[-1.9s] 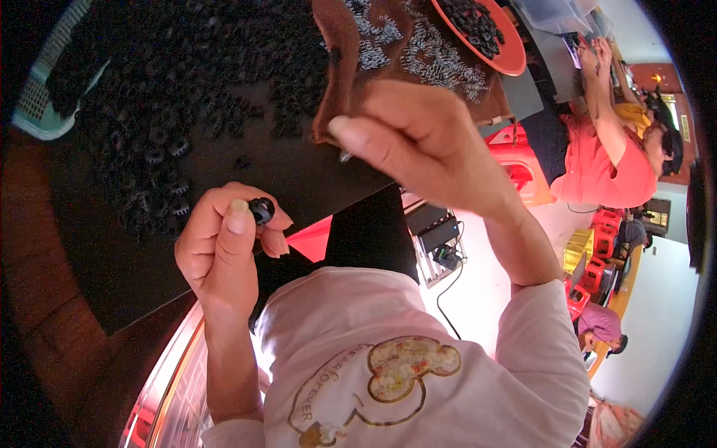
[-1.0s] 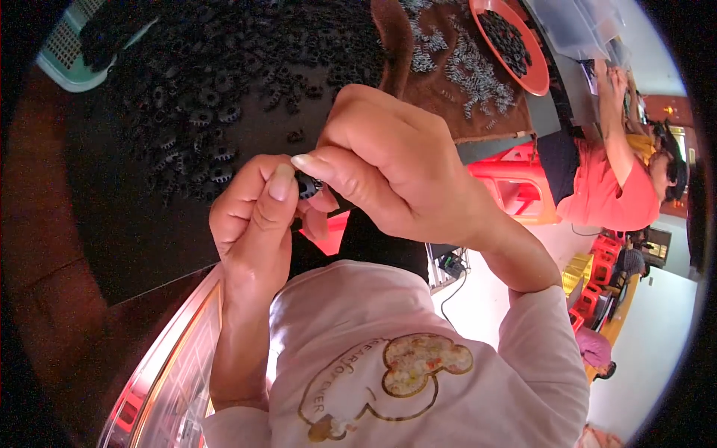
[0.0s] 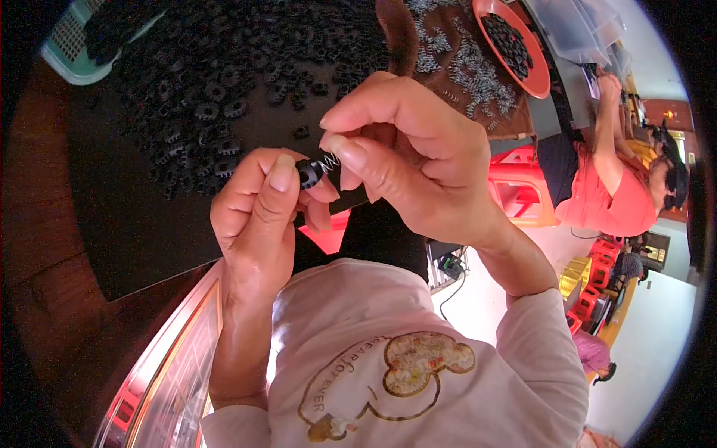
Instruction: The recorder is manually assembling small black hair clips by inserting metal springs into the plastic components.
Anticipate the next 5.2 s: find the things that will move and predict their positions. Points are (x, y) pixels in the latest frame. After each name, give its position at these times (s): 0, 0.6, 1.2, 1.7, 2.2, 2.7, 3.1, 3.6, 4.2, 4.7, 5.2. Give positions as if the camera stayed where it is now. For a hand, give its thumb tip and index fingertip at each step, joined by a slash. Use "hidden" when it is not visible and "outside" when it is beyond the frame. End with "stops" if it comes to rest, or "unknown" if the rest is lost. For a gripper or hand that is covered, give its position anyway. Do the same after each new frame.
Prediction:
black plastic clip body: (308, 174) (312, 173) (303, 171) (297, 169) (294, 164) (288, 164) (292, 162) (298, 170) (307, 176) (299, 175) (298, 174)
small metal coil spring: (328, 164) (324, 168) (320, 155) (318, 158) (324, 152) (302, 157) hidden hidden hidden hidden hidden
small black plastic insert: hidden hidden hidden hidden hidden hidden hidden hidden (309, 74) (332, 84) (338, 148)
left hand: (278, 166)/(313, 175) (287, 168)/(318, 164) (278, 164)/(310, 168) (267, 161)/(303, 165) (259, 150)/(305, 150) (257, 152)/(299, 155) (257, 154)/(300, 159) (271, 159)/(311, 167) (278, 166)/(313, 181) (269, 164)/(309, 181) (268, 163)/(306, 181)
right hand: (346, 156)/(329, 130) (336, 141)/(322, 126) (416, 70)/(420, 60) (377, 133)/(376, 117) (347, 157)/(352, 150) (325, 154)/(324, 150) (320, 176)/(303, 140) (353, 136)/(349, 114) (339, 78)/(332, 67) (337, 102)/(347, 83) (349, 164)/(345, 141)

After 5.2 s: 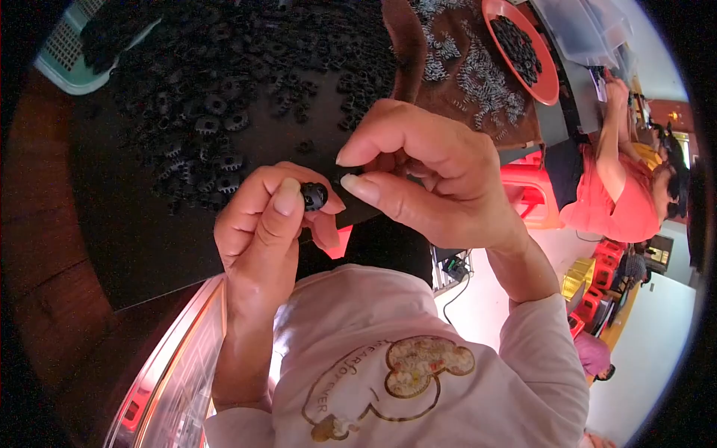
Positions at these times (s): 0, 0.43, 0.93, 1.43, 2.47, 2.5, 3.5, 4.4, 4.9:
small black plastic insert: (351, 172) (335, 191) (328, 196) (327, 195) (332, 195) (332, 196) (323, 201) stops
left hand: (284, 187)/(319, 202) (281, 185)/(319, 185) (280, 188)/(321, 193) (282, 191)/(318, 194) (291, 190)/(321, 198) (292, 191)/(321, 198) (286, 189)/(312, 204) stops
right hand: (361, 187)/(357, 167) (351, 201)/(349, 184) (352, 197)/(345, 192) (350, 198)/(352, 193) (353, 196)/(354, 197) (352, 197)/(354, 197) (343, 209)/(337, 196) (348, 202)/(344, 194) (341, 207)/(349, 202)

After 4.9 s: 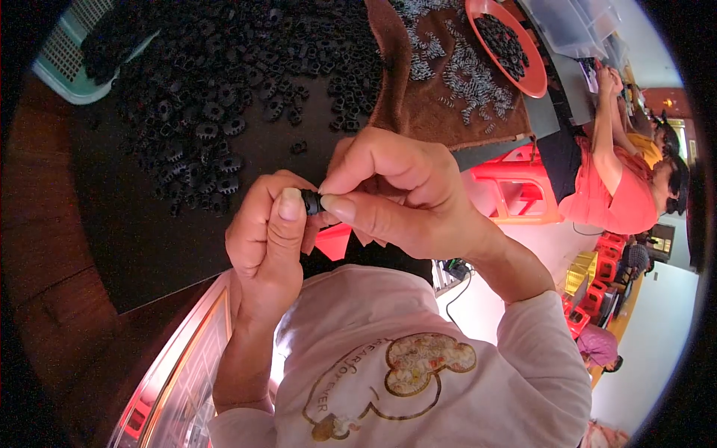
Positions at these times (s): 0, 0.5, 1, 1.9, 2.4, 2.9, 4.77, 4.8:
black plastic clip body: (310, 203) (320, 206) (324, 224) (342, 246) (346, 229) (337, 221) (345, 220) (346, 220)
small black plastic insert: (320, 202) (329, 204) (330, 224) (350, 249) (357, 230) (356, 221) stops
left hand: (286, 190)/(311, 203) (302, 198)/(316, 197) (310, 225)/(316, 200) (332, 239)/(338, 235) (335, 219)/(341, 221) (316, 211)/(332, 215) (332, 215)/(338, 197) (334, 215)/(339, 197)
right hand: (336, 209)/(343, 204) (342, 210)/(343, 192) (348, 233)/(348, 212) (368, 255)/(366, 238) (373, 239)/(372, 218) (375, 224)/(375, 208) (369, 222)/(371, 218) (370, 221)/(372, 216)

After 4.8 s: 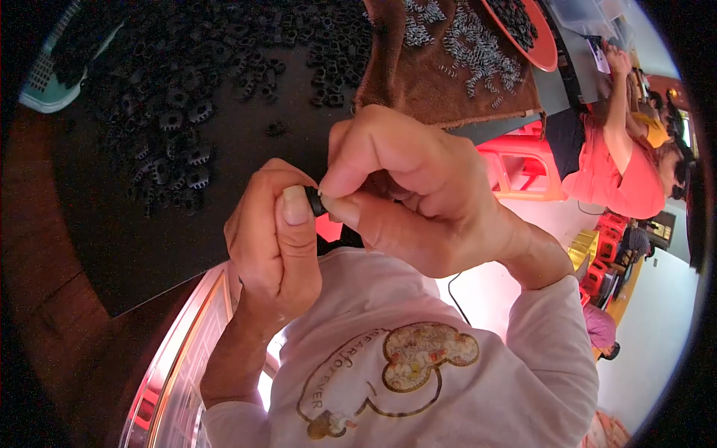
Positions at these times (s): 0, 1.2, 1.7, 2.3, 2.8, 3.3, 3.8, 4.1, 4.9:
black plastic clip body: (314, 202) (325, 179) (347, 183) (338, 178) (328, 189) (472, 77) (545, 30) hidden hidden
left hand: (294, 197)/(309, 174) (307, 179)/(325, 187) (336, 178)/(350, 186) (324, 180)/(334, 180) (318, 183)/(327, 180) (318, 186)/(325, 186) (328, 180)/(343, 195) (329, 185)/(340, 201) (357, 193)/(344, 208)
right hand: (340, 203)/(341, 197) (343, 190)/(371, 167) (346, 202)/(374, 161) (340, 189)/(359, 151) (339, 204)/(361, 182) (342, 203)/(356, 181) (529, 42)/(534, 30) (539, 33)/(526, 35) (285, 94)/(288, 78)

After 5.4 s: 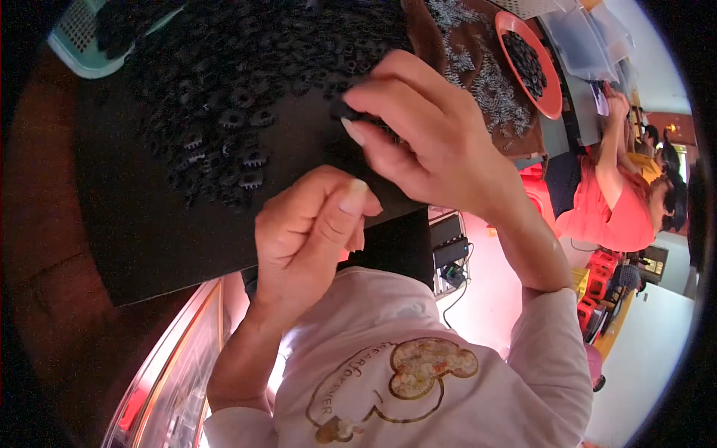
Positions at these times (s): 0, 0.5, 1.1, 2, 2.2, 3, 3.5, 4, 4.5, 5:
black plastic clip body: (345, 110) (349, 190) (356, 210) (350, 202) (349, 200) (328, 188) (326, 188) (331, 194) stops
small metal coil spring: hidden hidden hidden hidden hidden (344, 176) (344, 189) (348, 195) (352, 197) (377, 189)
left hand: (357, 192)/(366, 207) (323, 183)/(358, 178) (333, 198)/(360, 196) (327, 188)/(352, 208) (324, 187)/(354, 207) (295, 177)/(339, 195) (289, 177)/(335, 185) (295, 183)/(338, 182) (306, 187)/(341, 184) (303, 183)/(343, 190)
right hand: (363, 131)/(368, 113) (372, 215)/(379, 164) (394, 220)/(403, 187) (480, 123)/(473, 107) (484, 121)/(480, 104) (360, 177)/(367, 167) (367, 193)/(363, 187) (368, 197)/(366, 192) (372, 201)/(372, 196) (400, 193)/(401, 189)

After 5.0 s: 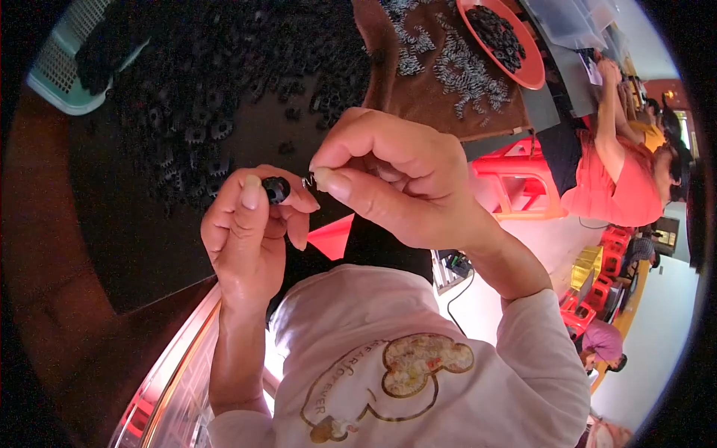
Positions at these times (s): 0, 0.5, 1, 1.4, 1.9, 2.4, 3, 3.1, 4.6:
black plastic clip body: (276, 190) (291, 190) (301, 204) (304, 220) (302, 215) (305, 216) (304, 207) (304, 206) (307, 202)
small metal coil spring: (309, 180) (306, 185) (310, 203) (316, 221) (311, 215) hidden hidden hidden hidden
left hand: (243, 184)/(288, 186) (255, 182)/(295, 177) (274, 199)/(307, 192) (274, 215)/(305, 206) (275, 203)/(311, 208) (278, 203)/(316, 211) (277, 196)/(313, 206) (277, 195)/(313, 205) (277, 190)/(313, 199)
right hand: (334, 181)/(333, 177) (319, 184)/(324, 177) (324, 202)/(323, 200) (325, 227)/(327, 217) (323, 233)/(326, 215) (325, 228)/(327, 209) (320, 214)/(323, 195) (321, 214)/(323, 195) (325, 204)/(336, 193)

